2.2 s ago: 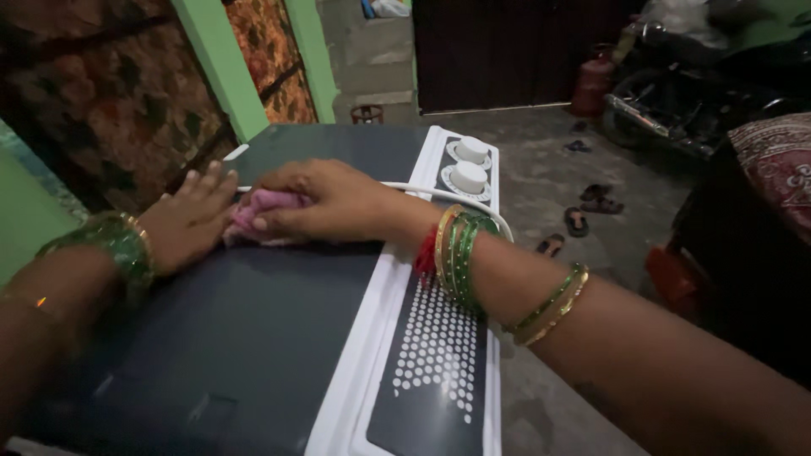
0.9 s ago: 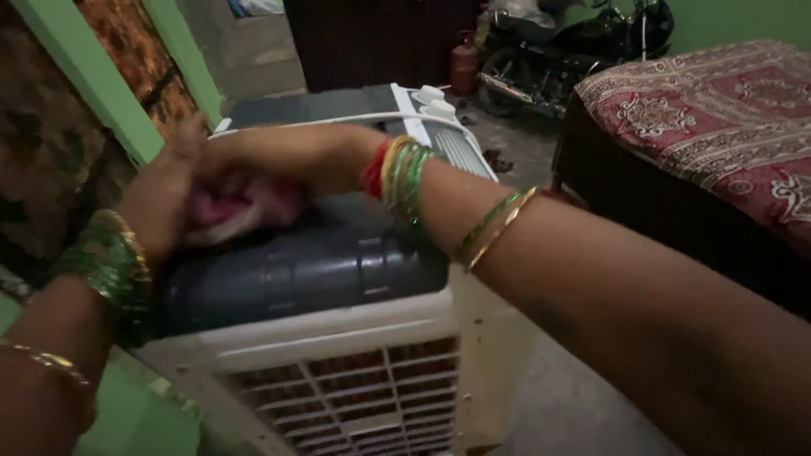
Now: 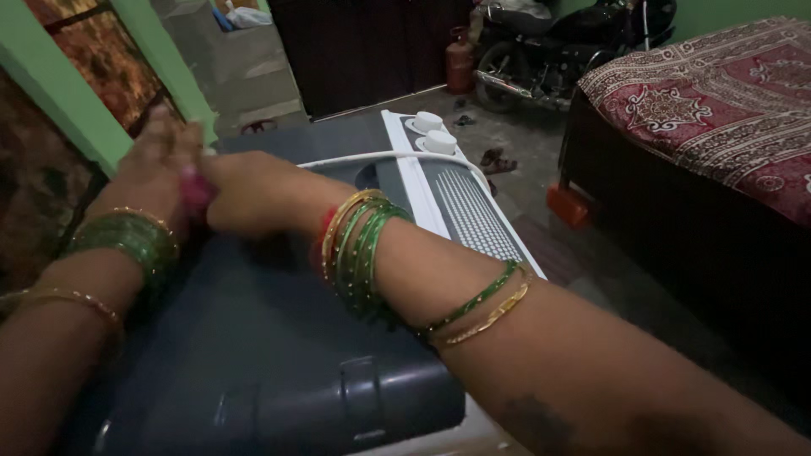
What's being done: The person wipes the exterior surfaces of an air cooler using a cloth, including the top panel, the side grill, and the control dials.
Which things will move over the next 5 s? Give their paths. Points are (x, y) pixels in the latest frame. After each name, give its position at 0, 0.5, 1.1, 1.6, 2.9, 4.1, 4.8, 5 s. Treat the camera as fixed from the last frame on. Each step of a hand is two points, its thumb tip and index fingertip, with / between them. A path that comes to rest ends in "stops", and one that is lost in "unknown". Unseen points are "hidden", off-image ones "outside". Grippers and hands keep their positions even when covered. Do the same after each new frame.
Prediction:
pink cleaning cloth: (195, 194) (170, 266) (266, 267) hidden (380, 272) (378, 277) (351, 193) (345, 178)
white power cord with plug: (367, 157) (367, 157) (367, 157) (367, 157) (367, 157) (335, 209) (373, 240) (373, 240)
left hand: (187, 199)/(185, 139) (124, 297)/(184, 237) (150, 298)/(87, 157) (39, 233)/(132, 228) (268, 259)/(230, 237) (272, 252)/(240, 202) (328, 240)/(304, 228) (348, 230)/(336, 178)
right hand: (209, 216)/(200, 176) (235, 194)/(224, 194) (211, 162)/(198, 189) (149, 412)/(162, 365) (354, 224)/(340, 221) (359, 228)/(354, 215) (330, 172)/(330, 179) (329, 155)/(333, 162)

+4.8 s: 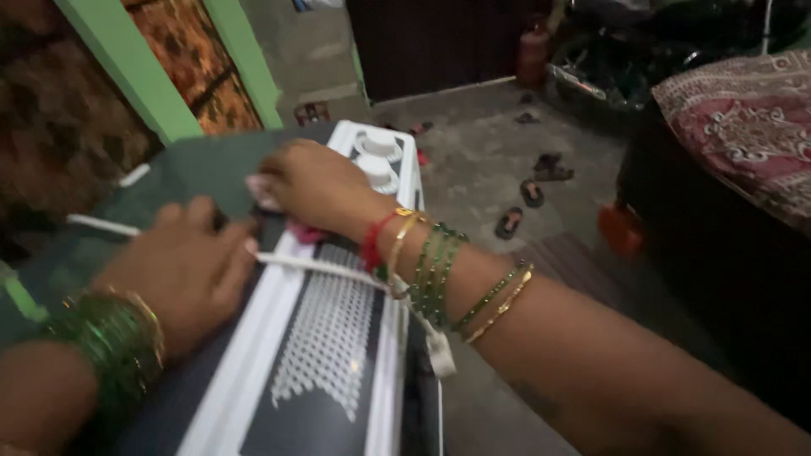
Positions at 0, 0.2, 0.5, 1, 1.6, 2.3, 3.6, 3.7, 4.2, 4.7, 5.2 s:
pink cleaning cloth: (281, 209) (287, 189) (277, 207) (300, 182) (296, 171) (235, 178) (147, 197) (137, 196) (177, 184) (265, 177) (250, 203)
left hand: (243, 258)/(237, 238) (249, 255)/(259, 193) (244, 222)/(230, 181) (243, 239)/(238, 198) (231, 245)/(226, 215) (265, 212)/(229, 182) (260, 196)/(203, 152) (256, 200)/(212, 173) (264, 203)/(231, 181) (273, 211)/(209, 164) (257, 201)/(198, 129)
right hand: (251, 186)/(264, 191) (265, 164)/(278, 171) (264, 199)/(289, 207) (279, 167)/(287, 170) (295, 161)/(294, 168) (212, 166)/(212, 170) (113, 197)/(111, 199) (104, 194)/(103, 199) (177, 178)/(152, 172) (278, 178)/(238, 170) (196, 177)/(143, 142)

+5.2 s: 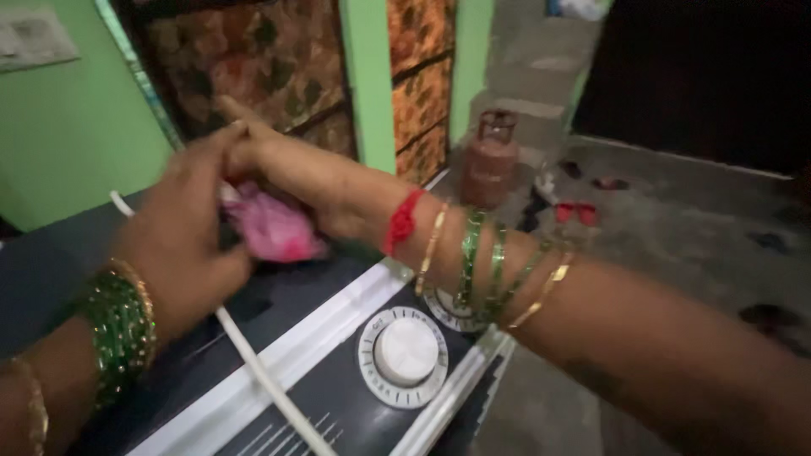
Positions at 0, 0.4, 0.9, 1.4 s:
pink cleaning cloth: (272, 228) (139, 208) (165, 207) (177, 280)
left hand: (264, 238)/(237, 129) (103, 170)/(102, 135) (143, 241)/(162, 173) (174, 298)/(214, 261)
right hand: (234, 174)/(230, 108) (145, 298)/(135, 174) (197, 231)/(188, 181) (254, 264)/(247, 240)

